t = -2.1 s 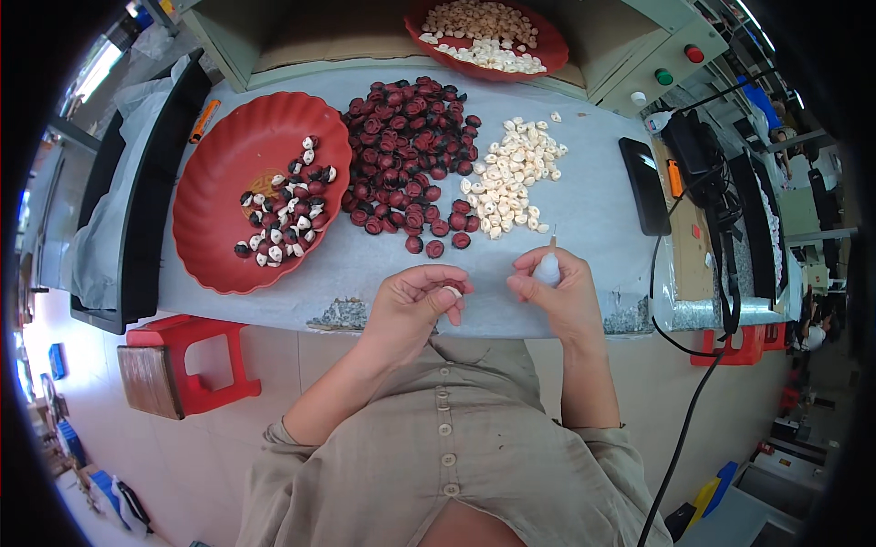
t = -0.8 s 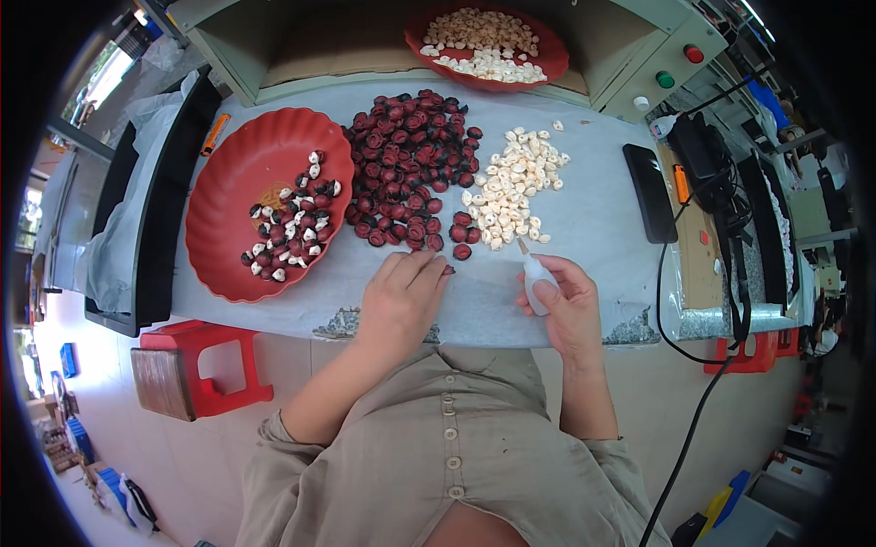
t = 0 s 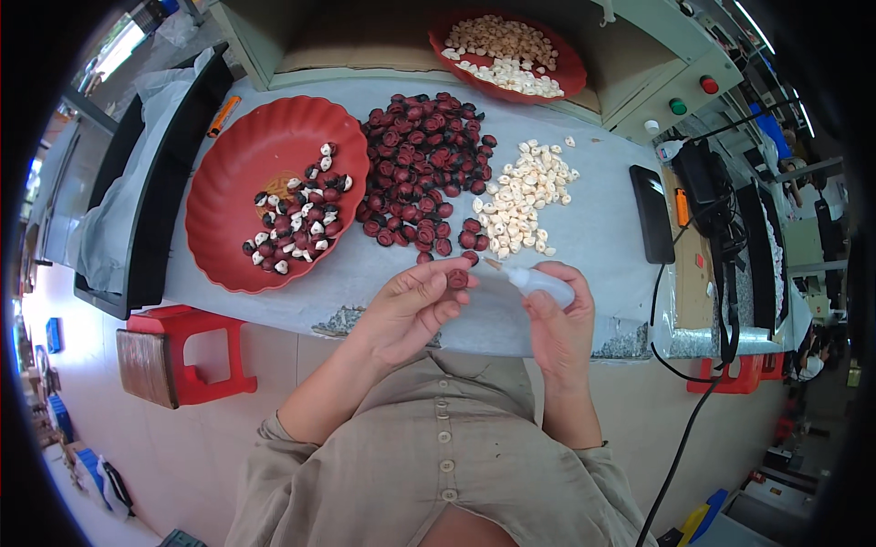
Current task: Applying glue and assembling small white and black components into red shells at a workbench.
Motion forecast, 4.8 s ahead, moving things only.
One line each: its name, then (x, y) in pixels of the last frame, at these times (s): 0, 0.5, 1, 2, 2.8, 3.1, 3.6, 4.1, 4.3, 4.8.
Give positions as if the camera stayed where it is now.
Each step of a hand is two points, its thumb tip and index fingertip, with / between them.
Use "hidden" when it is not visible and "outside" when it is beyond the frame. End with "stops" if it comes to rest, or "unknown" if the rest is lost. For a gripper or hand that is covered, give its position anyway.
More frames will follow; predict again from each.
translucent glue bottle: (542, 286) (539, 302) (539, 305) (541, 322) (543, 298) (545, 295) (599, 258) (571, 254) (560, 250) (574, 250)
left hand: (439, 276)/(465, 262) (437, 279)/(465, 269) (439, 283)/(466, 271) (441, 285)/(465, 269) (443, 284)/(468, 275) (443, 287)/(468, 278) (442, 287)/(467, 278) (445, 291)/(467, 281) stops
right hand: (531, 290)/(540, 265) (528, 310)/(542, 287) (524, 313)/(543, 291) (516, 328)/(548, 300) (533, 304)/(546, 283) (530, 303)/(548, 278) (596, 269)/(597, 247) (552, 248)/(555, 244) (544, 252)/(548, 242) (543, 258)/(544, 244)

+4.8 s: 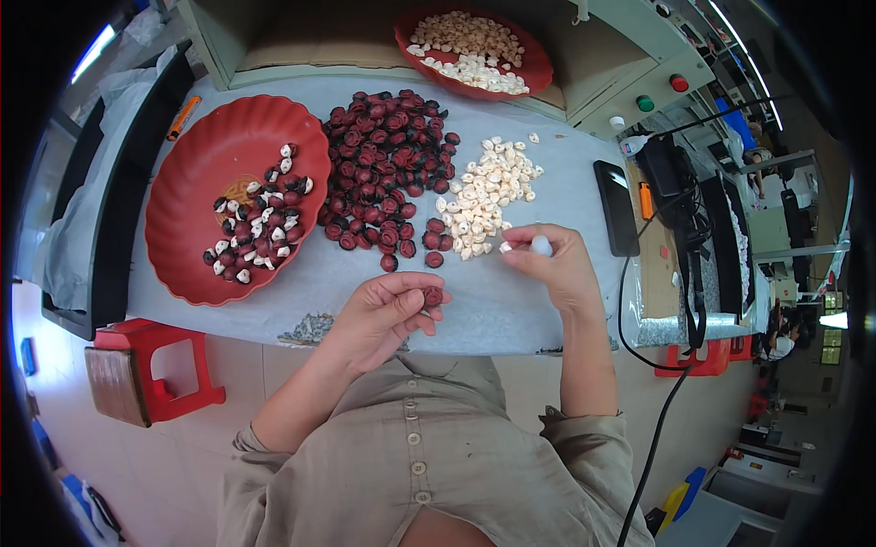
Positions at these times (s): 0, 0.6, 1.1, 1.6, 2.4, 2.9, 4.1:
translucent glue bottle: (541, 246) (491, 289) (484, 298) (490, 290) (531, 285) (527, 285) (529, 297)
dark red shell: (389, 263) (389, 263) (389, 263) (389, 263) (389, 263) (389, 263) (420, 277)
small white component: (505, 248) (448, 294) (446, 302) (443, 292) (437, 303) hidden hidden
left hand: (416, 292)/(439, 281) (431, 288)/(447, 278) (433, 293)/(450, 286) (428, 284)/(444, 280) (436, 301)/(445, 286) (267, 230)/(277, 205) (402, 275)/(423, 256)
right hand: (510, 255)/(510, 241) (455, 305)/(452, 286) (455, 310)/(450, 292) (451, 301)/(452, 287) (500, 283)/(506, 263) (494, 285)/(500, 268) (518, 308)/(536, 278)

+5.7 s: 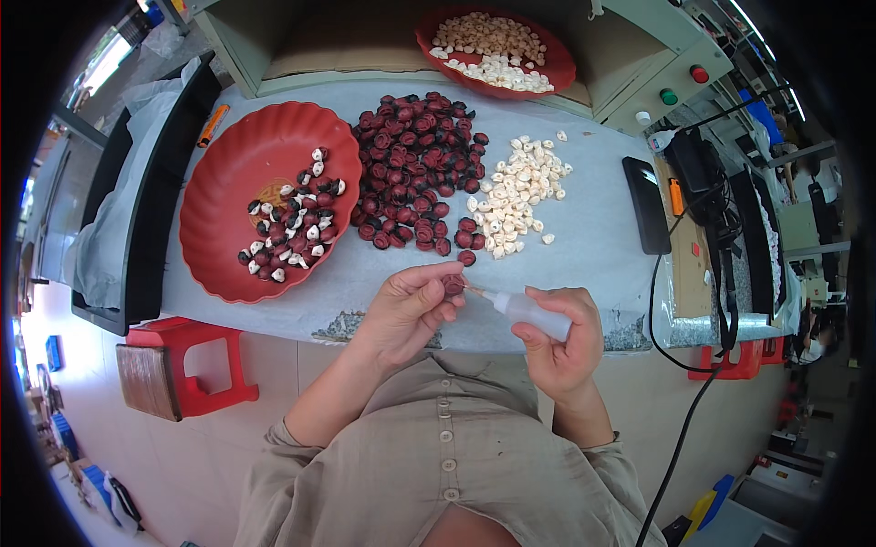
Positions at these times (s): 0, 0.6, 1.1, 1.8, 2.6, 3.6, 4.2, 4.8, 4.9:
translucent glue bottle: (535, 315) (554, 301) (538, 298) (567, 286) (571, 236) (569, 267) (590, 269) (563, 269) (561, 268)
small white component: (547, 238) (547, 238) (547, 238) (547, 238) (543, 243) (541, 255) (540, 271) (538, 265) (537, 261)
right hand: (510, 325)/(544, 296) (547, 310)/(563, 284) (530, 303)/(545, 278) (557, 293)/(568, 262) (552, 243)/(554, 236) (546, 257)/(550, 250) (564, 272)/(564, 260) (547, 272)/(548, 260) (546, 271)/(548, 259)

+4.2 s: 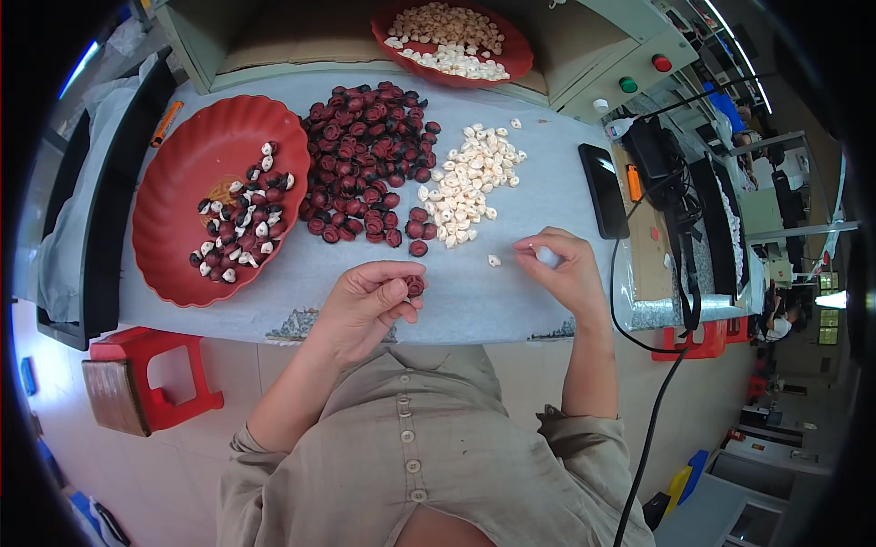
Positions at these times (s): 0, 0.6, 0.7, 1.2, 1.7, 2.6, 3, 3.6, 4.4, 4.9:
translucent glue bottle: (546, 256) (518, 257) (517, 255) (472, 271) (467, 285) (512, 276) (511, 261) (502, 261) (493, 280) (480, 286)
dark red shell: (418, 248) (418, 248) (418, 248) (418, 248) (418, 248) (418, 248) (418, 248) (409, 253) (395, 260) (397, 265)
small white component: (494, 260) (493, 253) (491, 250) (432, 273) (428, 281) hidden hidden hidden hidden hidden
left hand: (397, 281)/(416, 269) (401, 285)/(418, 268) (402, 283)/(419, 268) (407, 266)/(425, 262) (412, 270)/(426, 264) (411, 295)/(417, 279) (244, 222)/(247, 201) (429, 263)/(424, 258) (379, 256)/(405, 243) (380, 261)/(405, 247)
right hand: (519, 260)/(519, 247) (502, 260)/(502, 248) (501, 259)/(502, 247) (442, 279)/(437, 264) (442, 291)/(432, 274) (497, 267)/(497, 250) (503, 252)/(505, 238) (504, 258)/(500, 238) (482, 289)/(491, 267) (460, 295)/(481, 271)

